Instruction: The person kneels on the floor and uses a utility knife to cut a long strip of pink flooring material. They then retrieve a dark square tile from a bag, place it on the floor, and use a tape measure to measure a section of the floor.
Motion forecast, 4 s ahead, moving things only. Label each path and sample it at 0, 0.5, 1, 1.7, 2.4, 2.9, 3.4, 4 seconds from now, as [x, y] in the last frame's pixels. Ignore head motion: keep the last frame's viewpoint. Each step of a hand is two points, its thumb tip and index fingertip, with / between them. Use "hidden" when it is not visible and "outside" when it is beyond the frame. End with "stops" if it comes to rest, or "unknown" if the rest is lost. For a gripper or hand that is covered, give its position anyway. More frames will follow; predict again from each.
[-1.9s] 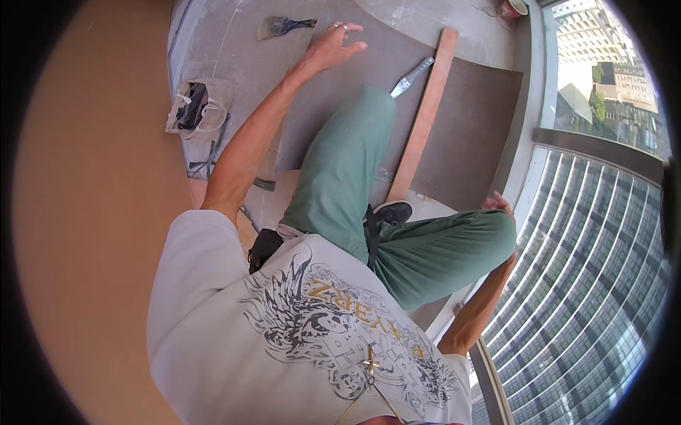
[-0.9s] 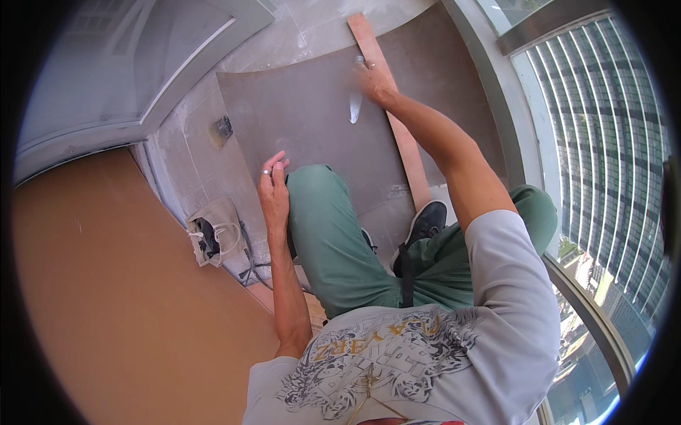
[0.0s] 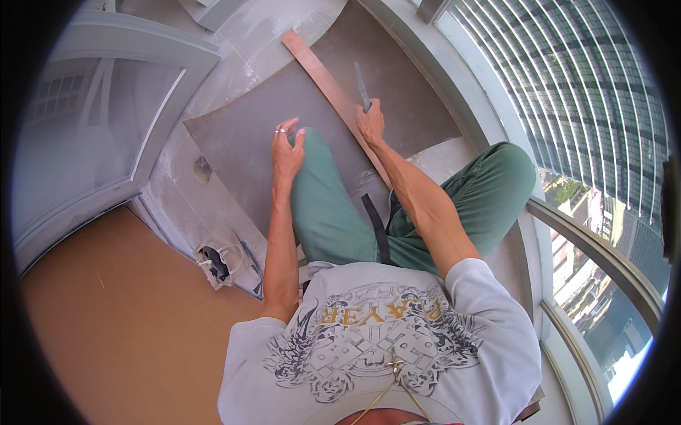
gray utility knife: [363, 91] [361, 118] [364, 135] [367, 144] [341, 88] [327, 71] [325, 70] [346, 103]
long pink strip: [339, 101] [339, 101] [340, 104] [339, 107] [330, 103] [330, 112] stops
left hand: [301, 131]/[296, 120] [292, 55]/[289, 50] [298, 36]/[299, 28] [299, 35]/[300, 29] [291, 34]/[293, 26] stops
right hand: [358, 105]/[370, 102] [359, 131]/[366, 133] [360, 146]/[369, 143] [362, 156]/[372, 152] [337, 91]/[346, 95] [326, 74]/[334, 81] [324, 75]/[333, 80] [346, 108]/[353, 108]

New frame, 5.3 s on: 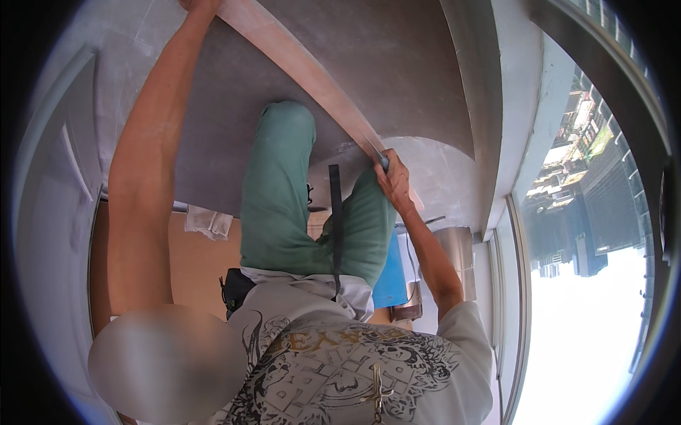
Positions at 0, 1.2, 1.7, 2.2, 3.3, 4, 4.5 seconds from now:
gray utility knife: [381, 158] [356, 132] [287, 13] [279, 10] [353, 99] [387, 149] [392, 155]
long pink strip: [325, 90] [321, 71] stops
right hand: [377, 163]/[384, 156] [350, 137]/[360, 130] [288, 27]/[302, 25] [280, 22]/[297, 24] [350, 106]/[362, 101] [387, 157]/[395, 154] [393, 163]/[400, 160]

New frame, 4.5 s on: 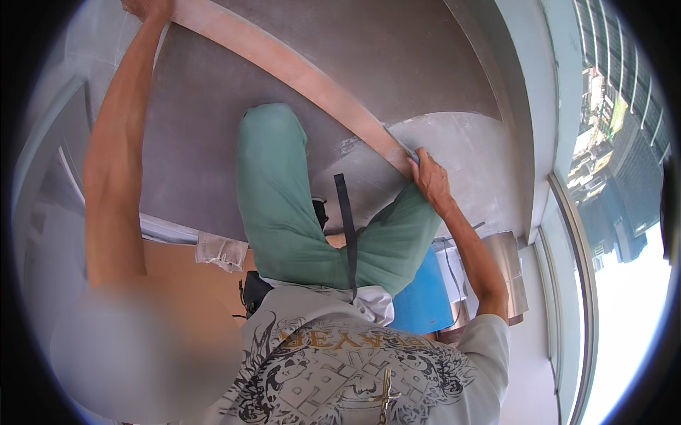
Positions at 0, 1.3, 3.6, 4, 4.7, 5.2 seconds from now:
gray utility knife: [409, 152] [237, 5] [412, 153] [418, 157] [271, 12] [230, 2]
right hand: [411, 161]/[419, 156] [238, 17]/[259, 11] [412, 162]/[419, 158] [421, 165]/[428, 162] [273, 27]/[292, 25] [234, 12]/[254, 10]

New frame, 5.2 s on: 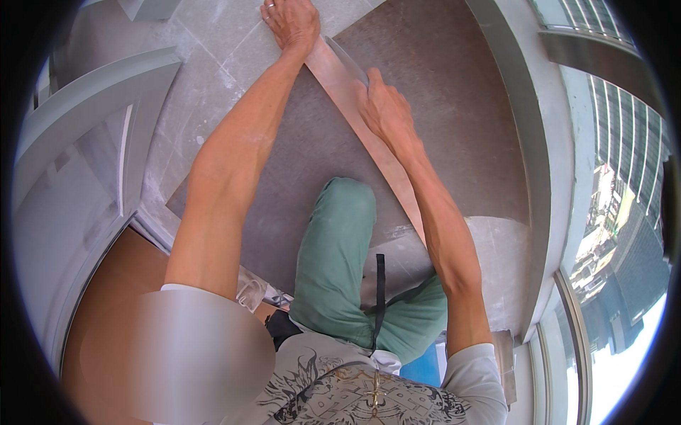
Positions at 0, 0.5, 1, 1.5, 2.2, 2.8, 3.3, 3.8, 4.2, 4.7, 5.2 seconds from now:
gray utility knife: [355, 72] [353, 69] [354, 72] [397, 139] [442, 237] [450, 253] [397, 138] [356, 69] stops
right hand: [358, 83]/[369, 88] [355, 82]/[366, 87] [358, 86]/[371, 86] [401, 153]/[408, 152] [440, 240]/[448, 240] [448, 259]/[455, 258] [397, 149]/[408, 148] [359, 82]/[371, 87] stops

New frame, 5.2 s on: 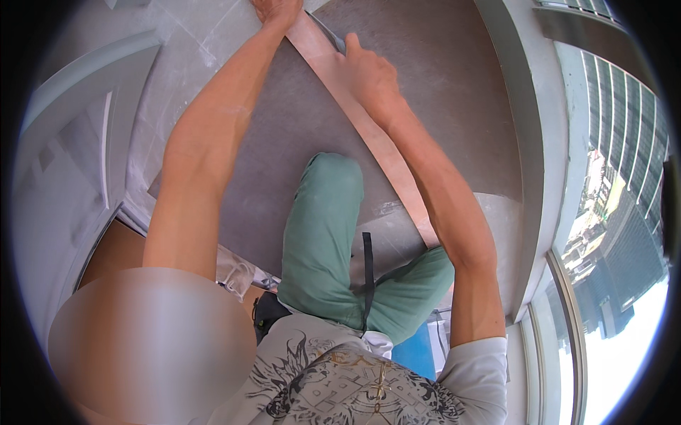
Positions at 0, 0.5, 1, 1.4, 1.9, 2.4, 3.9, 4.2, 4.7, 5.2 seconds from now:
gray utility knife: [336, 41] [397, 134] [425, 197] [434, 219] [447, 236] [440, 208] [337, 41] [345, 49] [402, 145] [432, 214]
right hand: [344, 58]/[356, 59] [396, 143]/[406, 142] [422, 204]/[430, 201] [432, 227]/[440, 227] [443, 241]/[450, 238] [434, 211]/[442, 204] [343, 57]/[355, 56] [352, 66]/[361, 65] [401, 155]/[412, 154] [428, 221]/[435, 217]

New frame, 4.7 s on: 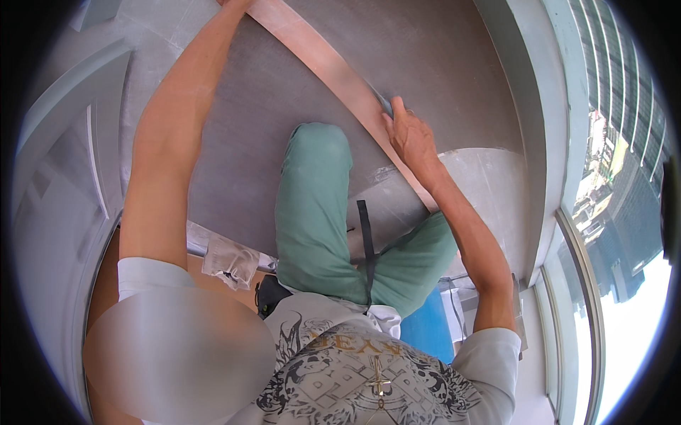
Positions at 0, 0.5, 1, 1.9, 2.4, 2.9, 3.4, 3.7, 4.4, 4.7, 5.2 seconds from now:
gray utility knife: [384, 104] [429, 176] [437, 187] [300, 4] [297, 6] [305, 16] [405, 134] [431, 178] [460, 188] stops
right hand: [387, 116]/[398, 114] [427, 184]/[434, 179] [440, 199]/[446, 192] [313, 20]/[327, 17] [309, 21]/[323, 20] [320, 36]/[331, 33] [406, 144]/[416, 142] [430, 185]/[438, 183] [483, 87]/[511, 67] [457, 99]/[466, 96] [495, 102]/[505, 86]

